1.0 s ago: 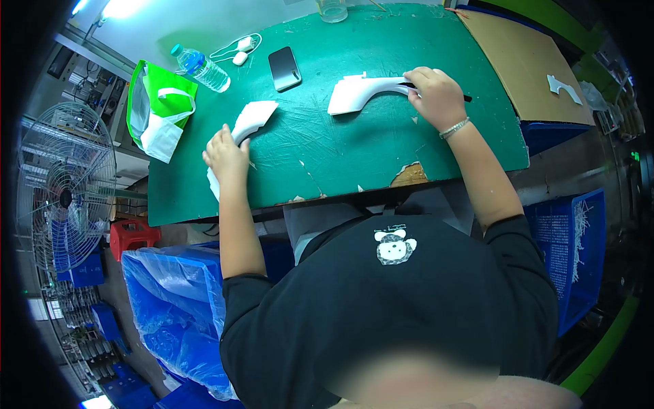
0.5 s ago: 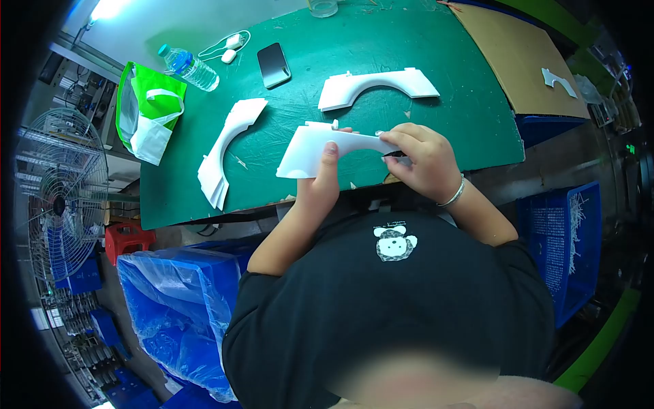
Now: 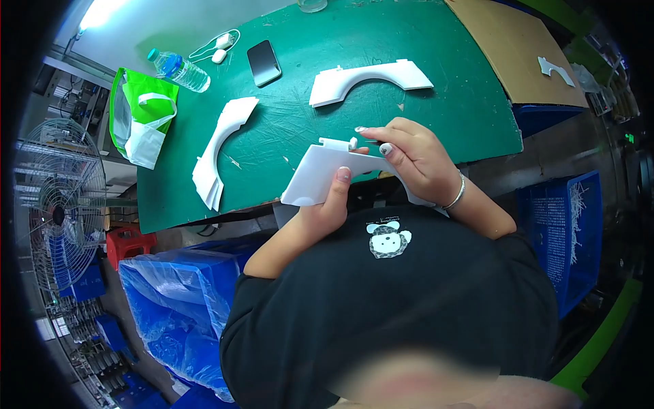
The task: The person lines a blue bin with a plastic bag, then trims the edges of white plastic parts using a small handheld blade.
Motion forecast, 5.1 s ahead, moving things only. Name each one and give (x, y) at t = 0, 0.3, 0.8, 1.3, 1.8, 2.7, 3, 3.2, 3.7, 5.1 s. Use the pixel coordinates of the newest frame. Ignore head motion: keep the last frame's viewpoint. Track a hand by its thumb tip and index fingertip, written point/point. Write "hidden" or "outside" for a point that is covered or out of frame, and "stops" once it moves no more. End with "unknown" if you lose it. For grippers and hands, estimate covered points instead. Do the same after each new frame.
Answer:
white arched plastic part: (368, 164) (370, 168) (376, 179) (377, 178) (379, 183) (380, 190) (379, 197) (377, 193) (372, 185) (340, 139)
small black trimming blade: (378, 143) (375, 148) (395, 153) (381, 159) (387, 161) (388, 173) (382, 172) (385, 166) (380, 167) (424, 126)
left hand: (343, 168)/(360, 151) (351, 174)/(365, 156) (355, 187)/(370, 167) (356, 188)/(372, 168) (355, 192)/(372, 171) (362, 198)/(382, 179) (363, 205)/(382, 189) (361, 201)/(381, 184) (351, 195)/(369, 176) (279, 148)/(334, 132)
right hand: (386, 148)/(369, 137) (382, 155)/(365, 139) (395, 134)/(383, 121) (389, 162)/(372, 147) (397, 161)/(373, 155) (396, 171)/(377, 170) (383, 166)/(370, 164) (387, 157)/(373, 154) (394, 164)/(369, 156) (410, 141)/(409, 139)

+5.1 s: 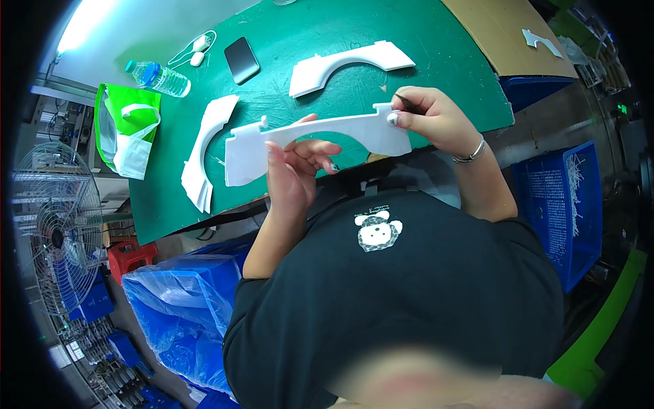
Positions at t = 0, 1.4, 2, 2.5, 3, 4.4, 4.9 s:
white arched plastic part: (319, 126) (283, 147) (278, 144) (281, 144) (289, 145) (289, 160) (301, 167)
small black trimming blade: (406, 103) (403, 117) (438, 89) (427, 109) (401, 112) (389, 79) (390, 89)
left hand: (258, 141)/(313, 120) (265, 145)/(298, 137) (254, 147)/(289, 136) (251, 150)/(286, 138) (261, 146)/(294, 140) (269, 162)/(292, 123) (284, 167)/(322, 128)
right hand: (393, 120)/(392, 118) (385, 125)/(388, 119) (419, 97)/(420, 98) (403, 119)/(397, 97) (375, 122)/(374, 125) (383, 86)/(379, 102) (384, 98)/(379, 114)

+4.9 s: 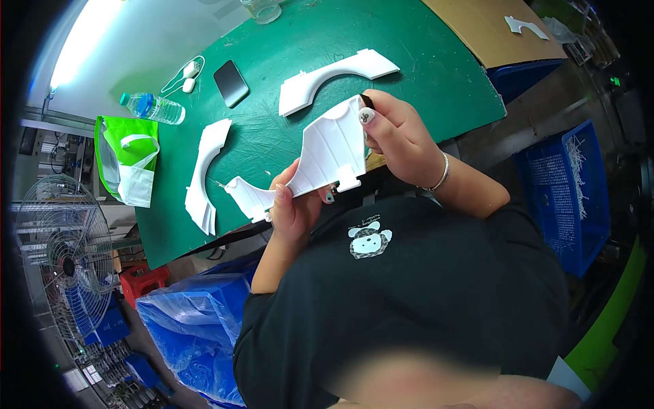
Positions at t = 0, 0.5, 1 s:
white arched plastic part: (292, 187) (294, 194) (309, 187)
small black trimming blade: (367, 103) (368, 107) (380, 110)
left hand: (275, 190)/(310, 146) (279, 196)/(308, 153) (309, 193)/(322, 150)
right hand: (360, 114)/(359, 129) (367, 117)/(361, 126) (362, 120)/(374, 127)

